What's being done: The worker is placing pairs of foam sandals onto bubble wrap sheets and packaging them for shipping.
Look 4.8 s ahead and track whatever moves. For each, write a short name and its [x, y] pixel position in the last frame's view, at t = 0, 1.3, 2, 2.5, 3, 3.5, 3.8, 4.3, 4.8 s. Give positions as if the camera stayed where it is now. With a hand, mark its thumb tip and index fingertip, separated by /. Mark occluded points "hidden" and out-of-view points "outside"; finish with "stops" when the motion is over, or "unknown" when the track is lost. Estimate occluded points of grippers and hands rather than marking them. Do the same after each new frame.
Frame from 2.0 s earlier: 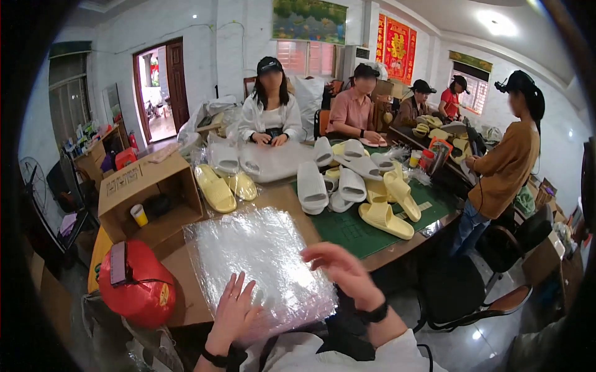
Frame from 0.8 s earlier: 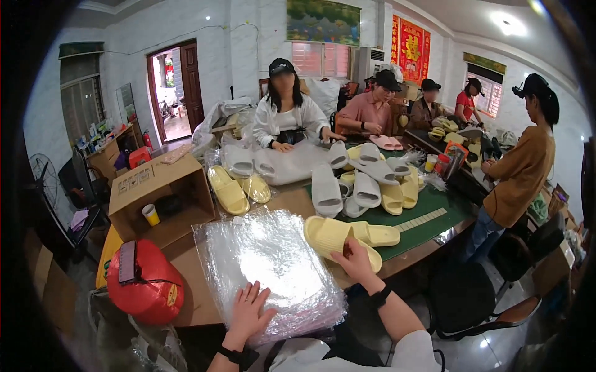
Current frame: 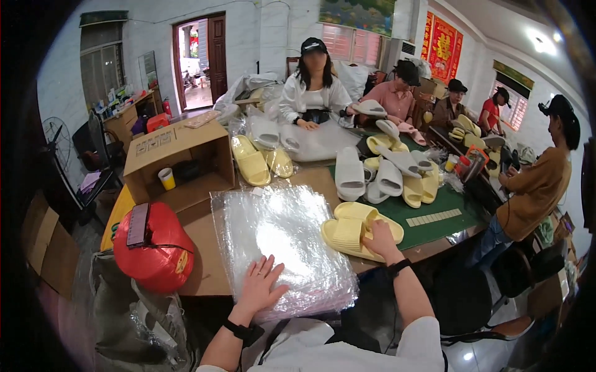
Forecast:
pair of yellow foam sandals: [361, 232] [339, 254] [310, 261] [311, 261] [312, 261] [311, 260] [313, 261] [343, 270] [342, 278]
left hand: [286, 287]/[280, 266] [295, 296]/[287, 266] [296, 300]/[288, 266] [290, 303]/[279, 270] [289, 303]/[278, 272] [288, 302]/[278, 272] [287, 304]/[278, 272] [289, 307]/[283, 272] [296, 305]/[294, 279]
right hand: [364, 234]/[369, 223] [343, 254]/[351, 261] [306, 261]/[316, 261] [303, 264]/[316, 262] [307, 262]/[317, 262] [307, 262]/[317, 263] [309, 261]/[318, 263] [352, 273]/[350, 270] [350, 281]/[345, 277]

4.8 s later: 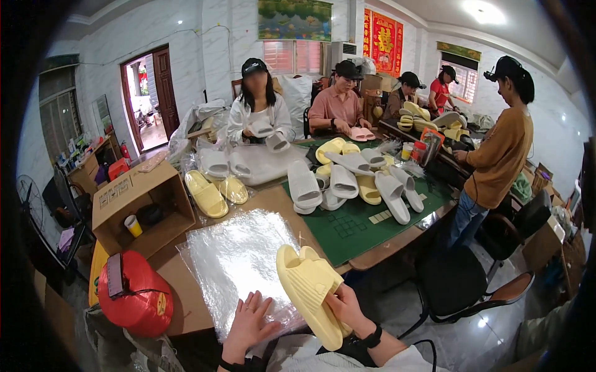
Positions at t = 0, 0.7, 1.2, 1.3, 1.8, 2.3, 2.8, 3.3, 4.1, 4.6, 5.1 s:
pair of yellow foam sandals: [312, 290] [303, 287] [299, 293] [299, 296] [289, 318] [292, 312] [246, 260] [244, 269] [244, 269] [250, 274] [251, 268]
left hand: [278, 324]/[269, 300] [274, 318]/[268, 299] [269, 312]/[264, 298] [266, 310]/[264, 300] [255, 297]/[256, 286] [277, 307]/[281, 292] [260, 313]/[265, 296] [214, 322]/[204, 307] [223, 344]/[209, 319] [229, 310]/[230, 310] [230, 300]/[216, 291]
right hand: [322, 291]/[317, 288] [313, 286]/[309, 281] [312, 294]/[310, 287] [312, 297]/[310, 290] [304, 322]/[300, 312] [295, 312]/[305, 311] [249, 268]/[247, 254] [303, 305]/[295, 295] [304, 288]/[299, 288] [305, 275]/[310, 281] [269, 302]/[263, 283]

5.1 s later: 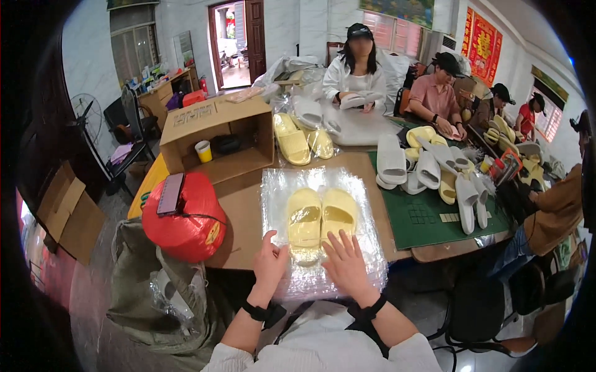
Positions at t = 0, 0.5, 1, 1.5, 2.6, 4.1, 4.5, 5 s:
pair of yellow foam sandals: [321, 223] [321, 221] [320, 224] [320, 222] [330, 213] [154, 282] [184, 292] hidden
clear plastic bag: [320, 230] [320, 226] [319, 228] [319, 225] [329, 216] [156, 283] [183, 292] hidden
left hand: [286, 249]/[275, 235] [313, 258]/[311, 240] [307, 252]/[275, 232] [303, 252]/[282, 232] [300, 266]/[301, 242] [159, 299]/[149, 291] [186, 301]/[182, 292] [199, 301]/[196, 295]
right hand: [326, 262]/[327, 242] [331, 259]/[340, 240] unknown

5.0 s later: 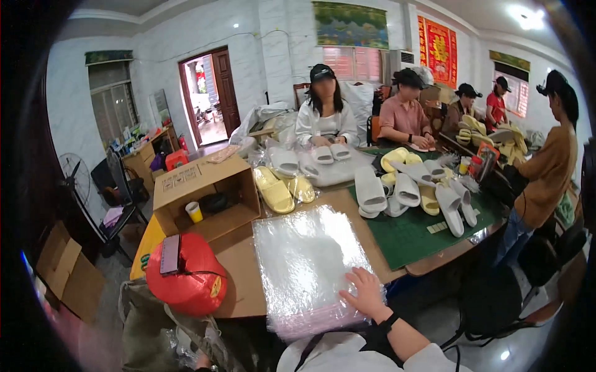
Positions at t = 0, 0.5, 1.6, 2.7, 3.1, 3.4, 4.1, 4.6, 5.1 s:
pair of light grey foam sandals: [455, 205] [455, 205] [455, 205] [456, 201] [399, 202] [328, 227] [325, 254] [320, 253] [323, 263]
left hand: [213, 354]/[210, 348] [207, 354]/[209, 354] [314, 300]/[307, 281] [316, 302]/[308, 282] [317, 299]/[309, 280] [318, 299]/[310, 280] [318, 300]/[310, 280] [318, 299]/[309, 280] [317, 301]/[309, 284]
right hand: [342, 293]/[349, 275] [339, 294]/[347, 276] [397, 250]/[404, 239] [444, 228]/[451, 229] [425, 223]/[432, 222] [358, 270]/[369, 263] [347, 256]/[345, 247] [326, 254]/[329, 248] [327, 260]/[333, 258]

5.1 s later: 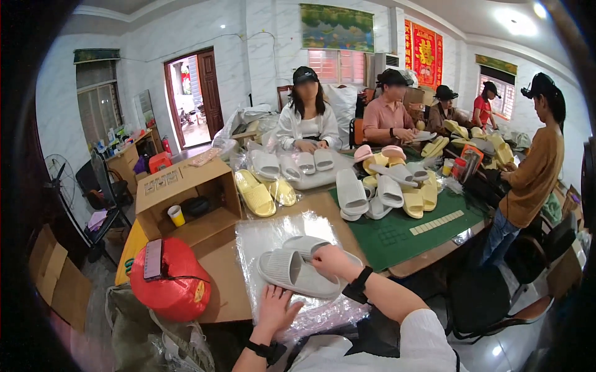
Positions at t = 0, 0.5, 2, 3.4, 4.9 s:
pair of light grey foam sandals: [306, 265] [303, 265] [307, 273] [393, 274] [336, 304]
left hand: [302, 303]/[293, 287] [301, 304]/[292, 289] [295, 306]/[291, 290] [305, 310]/[294, 288] [290, 288]/[296, 279]
right hand: [311, 262]/[316, 260] [298, 266]/[309, 261] [302, 274]/[313, 270] [399, 277]/[396, 268] [349, 314]/[354, 308]

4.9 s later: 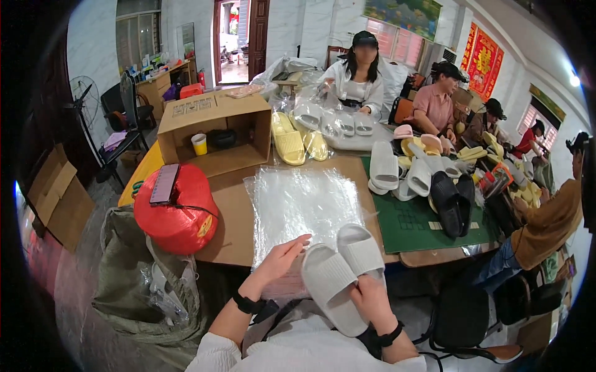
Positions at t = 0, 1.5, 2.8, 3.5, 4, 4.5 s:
pair of light grey foam sandals: [345, 273] [312, 218] stops
left hand: [301, 244]/[309, 236] [270, 276]/[272, 251] [254, 254]/[255, 250] [288, 258]/[292, 240] [297, 265]/[282, 232] [293, 248]/[269, 232]
right hand: [351, 288]/[357, 283] [307, 282]/[308, 262] [372, 242]/[371, 240] [341, 251]/[350, 229] [320, 259]/[345, 233] [318, 258]/[343, 235]

